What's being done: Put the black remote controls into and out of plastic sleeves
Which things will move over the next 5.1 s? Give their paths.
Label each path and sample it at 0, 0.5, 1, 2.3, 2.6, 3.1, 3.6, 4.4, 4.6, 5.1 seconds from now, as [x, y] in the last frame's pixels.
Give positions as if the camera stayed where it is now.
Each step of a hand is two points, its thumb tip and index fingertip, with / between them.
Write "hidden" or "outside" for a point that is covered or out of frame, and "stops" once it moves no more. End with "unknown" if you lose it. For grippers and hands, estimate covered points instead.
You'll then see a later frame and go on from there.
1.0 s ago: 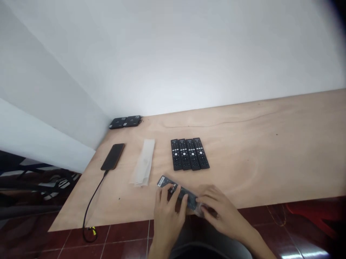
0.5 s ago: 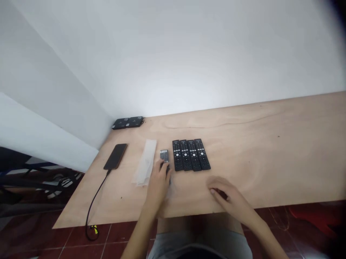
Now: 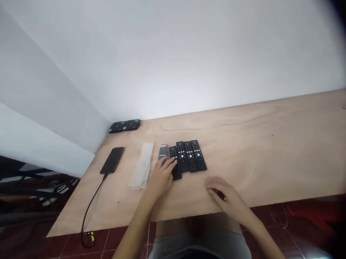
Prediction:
black remote control: [175, 163] [195, 192] [189, 190] [189, 191] [190, 192] [190, 192] [192, 188] [213, 196] [214, 196] [210, 194]
clear plastic sleeve: [143, 165] [143, 165] [143, 165] [143, 165] [143, 165] [143, 165] [143, 165] [165, 177] [167, 177] [162, 184]
left hand: [168, 173]/[178, 162] [185, 199]/[189, 191] [179, 193]/[182, 185] [170, 201]/[169, 187] [182, 201]/[181, 191] [170, 194]/[175, 185] [133, 185]/[137, 184] [184, 190]/[189, 188] [184, 193]/[187, 191] [180, 200]/[186, 190]
right hand: [210, 189]/[206, 192] [208, 200]/[202, 187] [207, 189]/[199, 181] [203, 196]/[198, 184] [202, 197]/[197, 184] [203, 196]/[197, 186] [204, 190]/[200, 177] [222, 204]/[215, 191] [221, 204]/[213, 192] [214, 204]/[206, 189]

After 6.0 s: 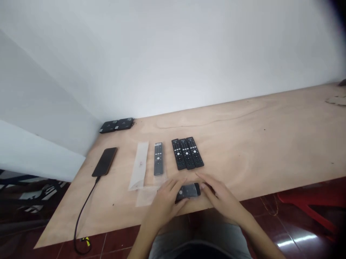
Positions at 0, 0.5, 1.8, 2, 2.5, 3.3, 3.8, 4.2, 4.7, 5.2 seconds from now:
black remote control: [181, 192] [185, 192] [169, 158] stops
black remote control: [178, 154] [178, 154] [179, 154] [185, 173] [194, 187] [186, 192] stops
clear plastic sleeve: [162, 194] [188, 192] [169, 161] stops
left hand: [185, 198]/[188, 178] [188, 199]/[195, 189] [170, 166]/[182, 156] [179, 181]/[189, 174] [178, 198]/[183, 191] [179, 194]/[179, 188] [177, 199]/[180, 186] [166, 202]/[168, 188] [180, 198]/[181, 189] [182, 200]/[184, 191]
right hand: [203, 187]/[196, 174] [210, 189]/[210, 191] [208, 214]/[197, 205] [208, 205]/[201, 196] [209, 191]/[208, 188] [200, 193]/[194, 180] [200, 193]/[195, 181] [200, 193]/[194, 181] [201, 194]/[193, 182] [200, 196]/[192, 184]

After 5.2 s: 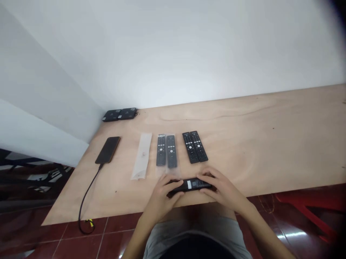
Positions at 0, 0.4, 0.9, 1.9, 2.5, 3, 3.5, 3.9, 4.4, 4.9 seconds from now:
black remote control: [189, 185] [194, 181] [199, 182] [214, 193] [211, 193] [205, 196] [190, 191] [185, 188] [183, 191] [200, 189]
clear plastic sleeve: [142, 155] [143, 155] [163, 166] [171, 172] [166, 177] [164, 183] [160, 189] [165, 190] [188, 190] [204, 187]
left hand: [183, 192]/[186, 183] [135, 175]/[138, 170] [169, 187]/[170, 187] [185, 193]/[187, 186] [182, 199]/[190, 190] [190, 203]/[193, 187] [183, 199]/[188, 181] [182, 194]/[185, 179] [194, 196]/[197, 180] [194, 197]/[196, 179]
right hand: [202, 190]/[195, 177] [207, 180]/[201, 175] [208, 188]/[204, 172] [221, 201]/[213, 188] [216, 201]/[209, 188] [212, 204]/[201, 190] [198, 199]/[190, 182] [208, 185]/[199, 176] [209, 185]/[203, 176] [223, 180]/[223, 183]

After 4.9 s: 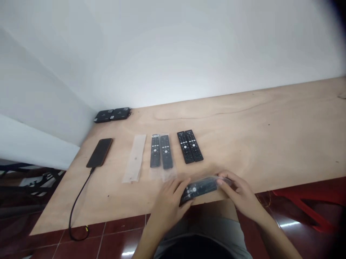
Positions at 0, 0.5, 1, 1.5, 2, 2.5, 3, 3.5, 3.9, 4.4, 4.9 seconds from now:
black remote control: [195, 190] [210, 185] [190, 182] [177, 158] [173, 149] stops
black remote control: [185, 147] [185, 147] [185, 147] [185, 147] [185, 147] [191, 167] [195, 181] [183, 187] stops
clear plastic sleeve: [198, 188] [215, 185] [194, 187] [178, 162] [174, 153] stops
left hand: [189, 198]/[191, 180] [192, 188]/[194, 172] [167, 172]/[170, 165] [169, 175]/[171, 166] [173, 180]/[175, 165] [170, 178]/[173, 170] [181, 191]/[183, 181] [177, 191]/[177, 183] [176, 189]/[177, 182] [171, 198]/[172, 184] [172, 197]/[174, 187]
right hand: [218, 180]/[218, 183] [226, 186]/[224, 179] [202, 193]/[200, 189] [182, 171]/[181, 167] [181, 173]/[173, 164] [199, 186]/[194, 186] [213, 186]/[206, 179] [197, 183]/[189, 177] [195, 191]/[188, 177] stops

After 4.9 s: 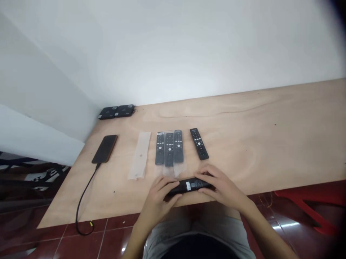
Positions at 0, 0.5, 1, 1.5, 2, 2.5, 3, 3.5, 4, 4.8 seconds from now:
black remote control: [188, 186] [191, 186] [201, 182] [214, 190] [211, 186] [204, 184] [198, 185] [192, 186] [190, 186] [208, 184]
clear plastic sleeve: [140, 155] [140, 155] [143, 159] [162, 172] [159, 177] [162, 175] [153, 190] [154, 199] [162, 194] [210, 184]
left hand: [178, 194]/[180, 185] [169, 187]/[175, 179] [149, 181]/[151, 178] [187, 183]/[191, 181] [184, 190]/[192, 183] [185, 193]/[191, 183] [182, 194]/[186, 180] [179, 195]/[184, 175] [184, 194]/[189, 173] [201, 193]/[206, 182]
right hand: [201, 190]/[193, 175] [202, 189]/[195, 179] [208, 189]/[203, 175] [222, 197]/[215, 185] [218, 193]/[211, 180] [210, 192]/[203, 178] [204, 191]/[197, 178] [198, 193]/[191, 179] [211, 182]/[203, 169] [230, 178]/[226, 176]

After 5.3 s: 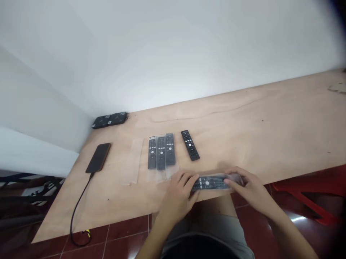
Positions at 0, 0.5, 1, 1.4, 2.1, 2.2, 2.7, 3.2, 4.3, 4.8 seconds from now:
black remote control: [207, 183] [210, 181] [194, 172] [178, 147] stops
black remote control: [190, 145] [190, 145] [190, 145] [190, 145] [191, 145] [194, 148] [217, 176] [179, 187] stops
clear plastic sleeve: [212, 182] [216, 183] [197, 175] [179, 151] stops
left hand: [197, 190]/[202, 176] [196, 187]/[205, 172] [173, 179]/[175, 174] [175, 181]/[177, 174] [182, 186]/[183, 175] [181, 186]/[182, 176] [177, 191]/[179, 179] [167, 196]/[170, 188] [169, 195]/[170, 182] [166, 198]/[168, 182]
right hand: [226, 179]/[227, 176] [227, 195]/[223, 181] [202, 186]/[201, 181] [181, 169]/[179, 157] [194, 163]/[193, 153] [199, 163]/[198, 156] [234, 187]/[227, 180] [195, 190]/[187, 187] [194, 189]/[185, 177] [195, 189]/[187, 178]

